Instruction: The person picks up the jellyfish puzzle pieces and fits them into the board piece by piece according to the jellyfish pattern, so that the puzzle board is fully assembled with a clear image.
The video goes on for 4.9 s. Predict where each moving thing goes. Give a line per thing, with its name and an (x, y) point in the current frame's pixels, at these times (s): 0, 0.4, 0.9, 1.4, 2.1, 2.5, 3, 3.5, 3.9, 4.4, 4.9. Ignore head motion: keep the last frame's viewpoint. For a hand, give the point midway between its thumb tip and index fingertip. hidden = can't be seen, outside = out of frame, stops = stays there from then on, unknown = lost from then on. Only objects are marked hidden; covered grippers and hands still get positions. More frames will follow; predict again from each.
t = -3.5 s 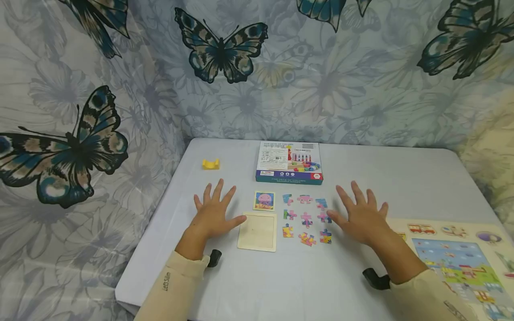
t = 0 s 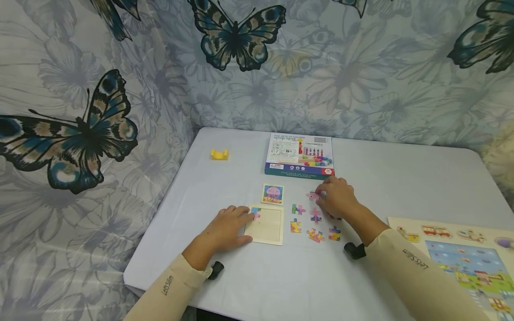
pink jellyfish head edge puzzle piece: (315, 195) (304, 197) (265, 211) stops
blue corner puzzle piece: (331, 199) (331, 199) (331, 199) (331, 199) (331, 199) (333, 199) (331, 198) (276, 215) stops
left hand: (260, 229) (261, 227) (261, 227) (263, 224) (262, 225) (266, 226) (267, 226) (271, 227) (274, 229) stops
right hand: (323, 198) (313, 200) (269, 216) (270, 215) (293, 204) (337, 203) (336, 200) (284, 213) (280, 213) (281, 212) (301, 209)

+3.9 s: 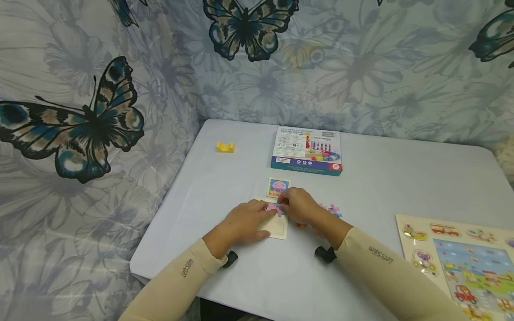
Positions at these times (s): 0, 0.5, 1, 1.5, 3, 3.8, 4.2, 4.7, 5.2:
green and pink edge puzzle piece: hidden hidden (304, 202) (303, 203) (256, 215) (259, 215) (260, 215) stops
left hand: (280, 224) (280, 224) (282, 223) (265, 229) (262, 231) (262, 230) (264, 228) stops
right hand: (286, 208) (287, 207) (307, 205) (311, 208) (267, 218) (269, 219) (271, 222) (319, 206) (327, 211)

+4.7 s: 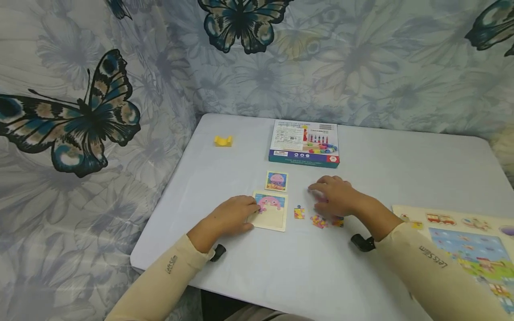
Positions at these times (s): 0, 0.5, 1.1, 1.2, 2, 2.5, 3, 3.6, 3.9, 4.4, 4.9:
pink and purple center puzzle piece: (318, 202) (319, 203) (272, 208) stops
pink and dark blue edge puzzle piece: (331, 201) (331, 201) (331, 201) (331, 201) (331, 201) (331, 201) (333, 202) (335, 204) (334, 203) (329, 203) (279, 210)
right hand: (317, 200) (324, 204) (281, 204) (277, 205) (277, 204) (278, 201) (287, 199) (337, 208) (337, 205) (334, 201) (287, 208)

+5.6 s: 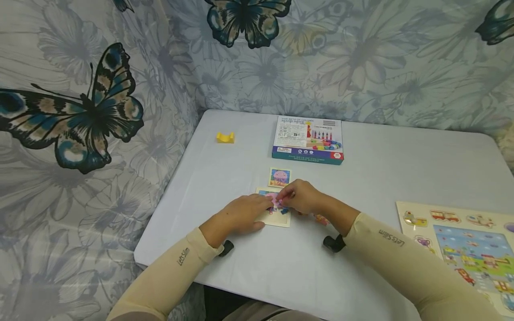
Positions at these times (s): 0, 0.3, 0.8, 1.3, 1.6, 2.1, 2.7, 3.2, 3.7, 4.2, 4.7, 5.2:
left hand: (276, 215) (277, 214) (278, 215) (278, 215) (278, 215) (279, 216) (282, 215) (281, 214) (282, 215) (277, 214) (268, 213) (258, 225)
right hand: (286, 203) (282, 200) (286, 201) (290, 207) (291, 210) (293, 214) (295, 217) (295, 215) (294, 216) (308, 209) (311, 213) (306, 207)

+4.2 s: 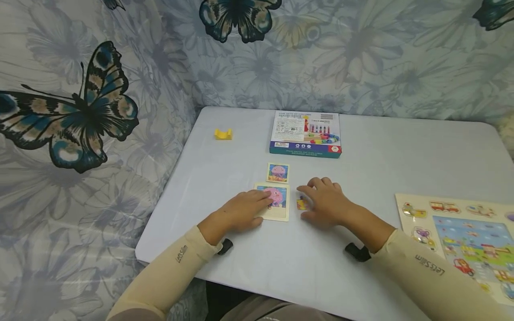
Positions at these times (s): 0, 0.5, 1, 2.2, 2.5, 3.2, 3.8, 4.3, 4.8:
yellow corner puzzle piece: (302, 203) (301, 205) (298, 203) (260, 210) stops
orange and pink edge puzzle piece: hidden hidden (321, 214) (321, 214) (321, 214) (321, 214) (320, 212) (286, 208) (268, 210)
left hand: (275, 209) (266, 208) (256, 221) (259, 219) (257, 219) (272, 202) (271, 204) (264, 223) (266, 222)
right hand: (305, 203) (309, 208) (304, 202) (268, 205) (270, 202) (304, 195) (332, 216) (296, 208) (279, 210)

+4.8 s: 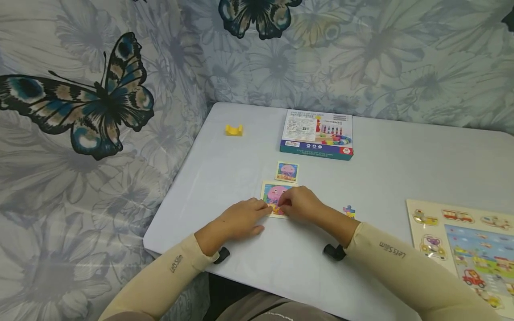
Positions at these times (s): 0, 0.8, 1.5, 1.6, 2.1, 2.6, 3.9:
yellow and purple corner puzzle piece: (349, 211) (349, 211) (350, 212) (350, 212) (351, 212) (336, 211) (289, 210)
left hand: (274, 220) (274, 219) (279, 220) (279, 220) (290, 209) (291, 207) (295, 208)
right hand: (287, 210) (290, 208) (298, 204) (309, 201) (356, 211) (343, 212) (298, 208)

